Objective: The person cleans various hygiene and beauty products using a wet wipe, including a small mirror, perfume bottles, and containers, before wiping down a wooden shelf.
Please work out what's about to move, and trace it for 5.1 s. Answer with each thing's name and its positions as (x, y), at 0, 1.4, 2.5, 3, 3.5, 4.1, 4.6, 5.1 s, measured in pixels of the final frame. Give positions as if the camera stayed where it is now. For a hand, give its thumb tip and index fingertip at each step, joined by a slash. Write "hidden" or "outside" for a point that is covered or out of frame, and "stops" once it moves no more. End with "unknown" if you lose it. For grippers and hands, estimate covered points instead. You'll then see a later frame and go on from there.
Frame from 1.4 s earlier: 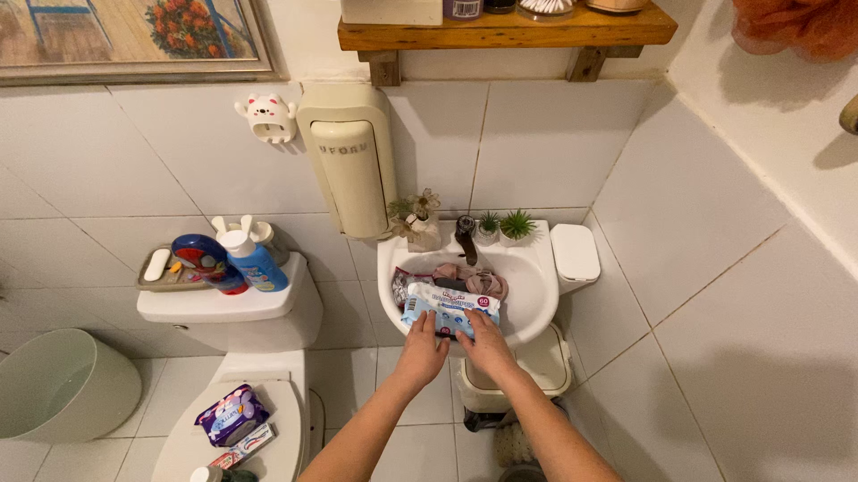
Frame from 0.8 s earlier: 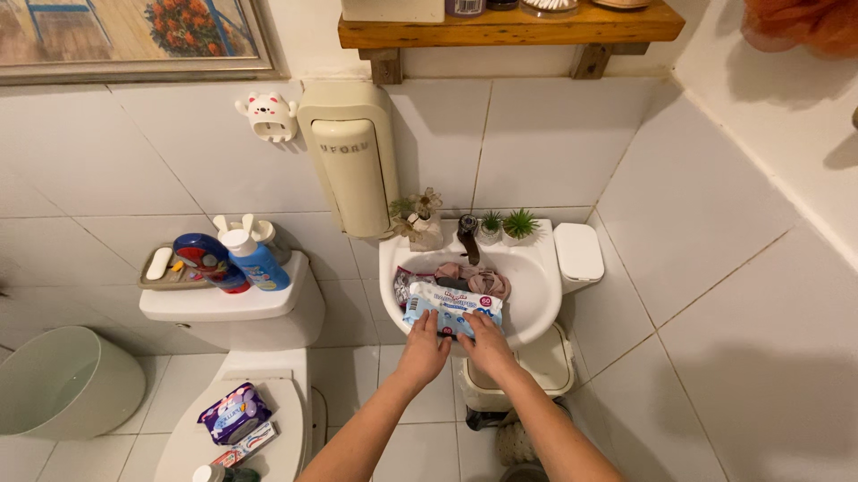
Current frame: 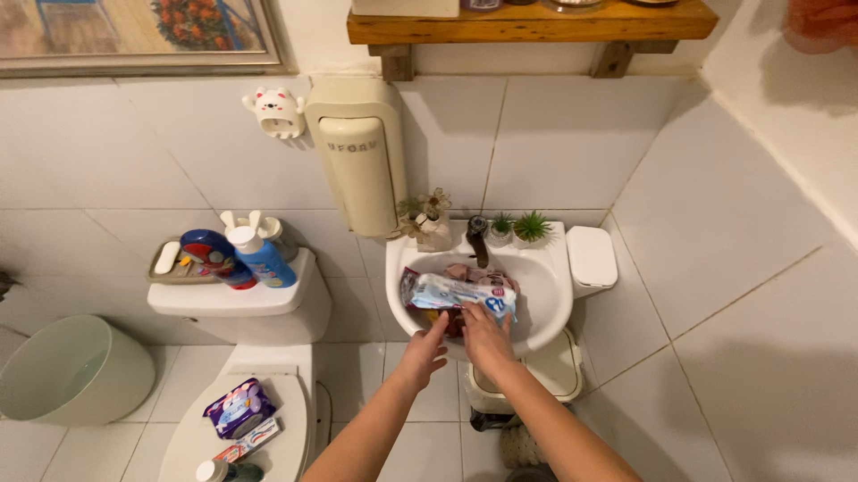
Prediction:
blue and white wet wipes pack: (463, 297) (432, 291) (447, 289) (446, 293) (457, 297) (458, 291) (468, 264) (459, 270)
left hand: (443, 317)/(435, 330) (399, 278)/(415, 276) (428, 285)/(447, 297) (420, 283)/(439, 290) (460, 312)/(414, 274) (465, 322)/(431, 265) (455, 326)/(469, 285) (450, 322)/(457, 276)
right hand: (467, 329)/(464, 310) (470, 319)/(470, 300) (461, 304)/(464, 301) (464, 303)/(468, 301) (478, 300)/(481, 298) (474, 301)/(475, 299) (467, 285)/(457, 276) (467, 288)/(468, 283)

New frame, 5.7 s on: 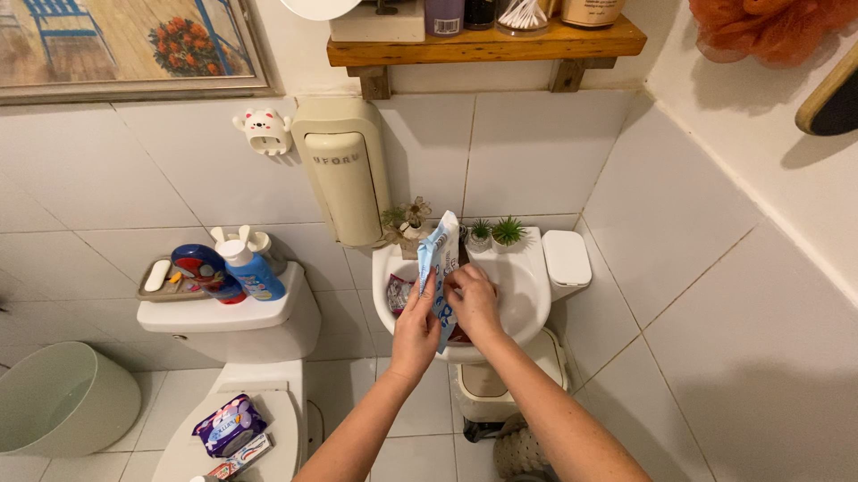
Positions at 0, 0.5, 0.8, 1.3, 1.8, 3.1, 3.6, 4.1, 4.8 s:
blue and white wet wipes pack: (440, 274) (435, 268) (427, 270) (440, 267) (427, 281) (444, 313) (433, 320) (470, 317) (489, 331)
white wet wipe: hidden hidden hidden hidden hidden (451, 272) (494, 338) (499, 359) (477, 309)
left hand: (431, 319)/(434, 271) (442, 319)/(448, 274) (442, 307)/(428, 268) (443, 311)/(433, 266) (428, 300)/(405, 257) (444, 312)/(420, 275) (423, 321)/(410, 307) (463, 320)/(445, 300) (452, 290)/(460, 298)
right hand: (447, 288)/(448, 284) (448, 286)/(450, 278) (444, 285)/(446, 282) (446, 290)/(452, 296) (462, 282)/(468, 277) (471, 253)/(477, 240) (462, 308)/(455, 295) (487, 321)/(484, 310) (502, 284)/(502, 278)

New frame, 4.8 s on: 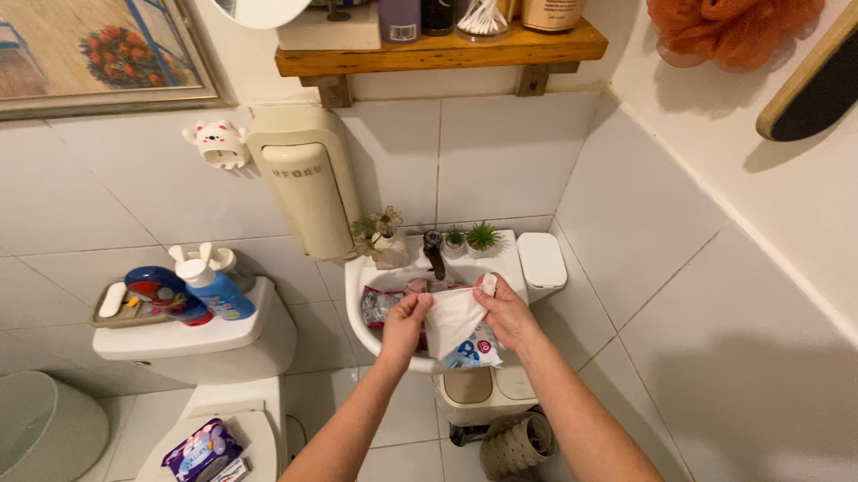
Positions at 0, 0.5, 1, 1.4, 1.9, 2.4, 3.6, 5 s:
white wet wipe: (452, 319) (443, 312) (430, 335) (442, 315) (454, 323) (447, 316) stops
round mirror on cream tray stand: (302, 20) (302, 20) (302, 20) (302, 20) (302, 20) (302, 20) outside (181, 21)
white soap box: hidden hidden hidden hidden hidden outside (303, 0) outside
left hand: (427, 299)/(435, 306) (418, 282)/(419, 286) (402, 307)/(401, 308) (429, 277)/(431, 280) (438, 290)/(437, 294) (330, 82)/(319, 75) (204, 31)/(221, 29) (198, 68)/(201, 54)
right hand: (477, 291)/(477, 284) (443, 311)/(455, 293) (484, 314)/(477, 301) (447, 314)/(446, 292) (461, 293)/(463, 293) (385, 101)/(384, 86) (333, 26)/outside outside

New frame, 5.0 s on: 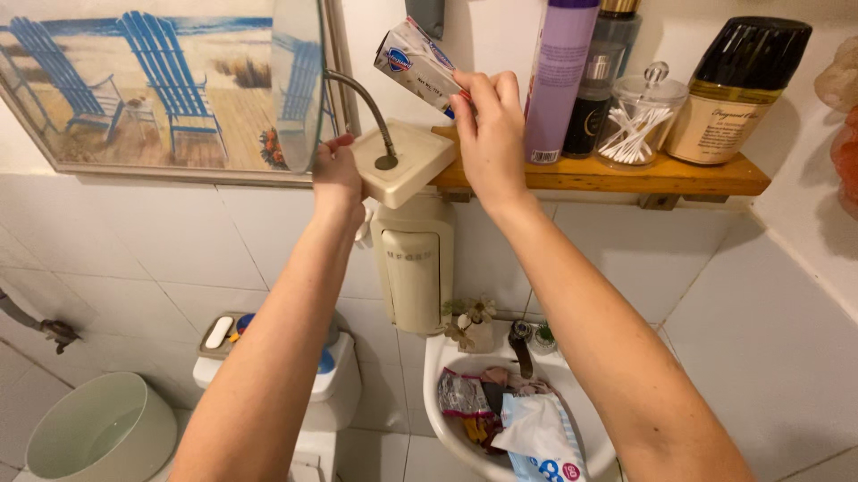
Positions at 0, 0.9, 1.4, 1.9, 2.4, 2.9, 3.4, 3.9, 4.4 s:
round mirror on cream tray stand: (342, 114) (361, 294) (392, 374) (385, 394) (357, 447) (316, 446) (294, 430) (293, 429) (312, 430)
white soap box: (420, 67) (445, 289) (457, 377) (493, 376) stops
purple soft packet: (263, 475) (263, 475) (263, 475) (263, 475) (263, 475) (263, 475) (263, 475) (263, 475) (263, 454)
left hand: (344, 148)/(348, 136) (362, 312)/(371, 299) (392, 387)/(396, 381) (385, 408)/(392, 398) (338, 478)/(339, 469) outside outside outside outside/(289, 436)
right hand: (455, 97)/(456, 76) (476, 321)/(478, 301) (470, 391)/(477, 379) (419, 407)/(412, 387) (370, 453)/(364, 446) (341, 457)/(333, 446) (316, 442)/(312, 435) (314, 442)/(312, 436) (342, 451)/(335, 443)

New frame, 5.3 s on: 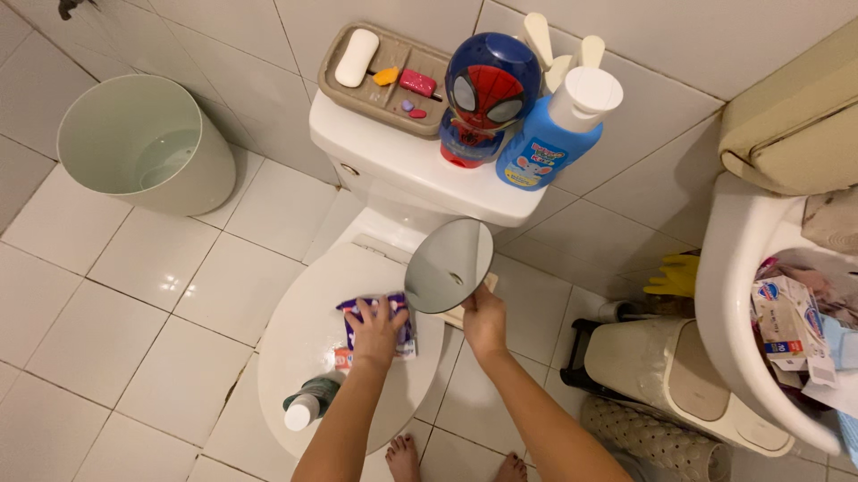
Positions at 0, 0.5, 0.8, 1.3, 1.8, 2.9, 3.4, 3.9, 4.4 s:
white wet wipe: (837, 390) hidden hidden hidden hidden (684, 303) outside outside outside
round mirror on cream tray stand: (450, 272) (397, 259) (372, 258) (366, 256) outside stops
purple soft packet: (377, 323) (385, 347) (396, 352) (396, 352) (396, 352) (396, 352) hidden hidden hidden
red and white toothpaste box: (375, 353) (386, 379) (391, 385) (391, 385) (391, 385) hidden hidden hidden hidden
left hand: (389, 333)/(399, 311) (403, 364)/(410, 331) (381, 326)/(354, 290) (371, 317)/(360, 269) (391, 318)/(368, 269) (641, 323)/(607, 296) outside unknown
right hand: (470, 297)/(466, 285) (415, 283)/(417, 274) (402, 279)/(401, 274) (411, 288)/(403, 272) (425, 278)/(440, 259) (718, 300)/(728, 298) outside outside unknown

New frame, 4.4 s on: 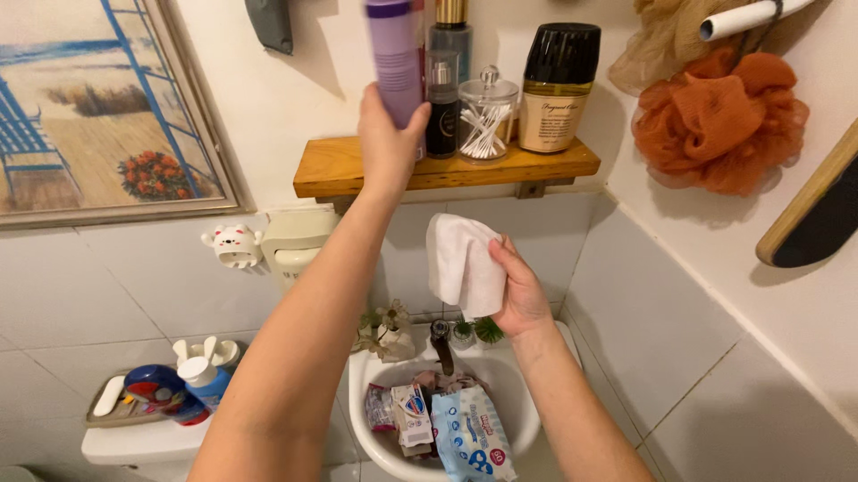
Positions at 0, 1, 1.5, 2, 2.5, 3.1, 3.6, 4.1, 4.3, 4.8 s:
white wet wipe: (465, 264) (430, 197) (433, 224) (464, 292) (463, 314) (463, 351) (456, 375) (471, 386) (491, 356) (445, 313)
tall purple bottle: (397, 60) (446, 229) (451, 270) (461, 287) (463, 313) (484, 319) (425, 348) (431, 335) (437, 345) (472, 382)
left hand: (426, 101)/(388, 79) (458, 288)/(428, 266) (464, 314)/(450, 283) (470, 351)/(447, 320) (463, 361)/(458, 332) (452, 365)/(455, 332) (424, 321)/(415, 312) (438, 321)/(420, 302) (440, 328)/(432, 309) (473, 356)/(469, 326)
right hand: (500, 242)/(484, 230) (427, 186)/(453, 144) (437, 216)/(442, 195) (466, 286)/(455, 290) (465, 306)/(479, 281) (456, 347)/(460, 332) (455, 361)/(444, 373) (465, 374)/(450, 382) (476, 357)/(484, 329) (460, 316)/(456, 317)

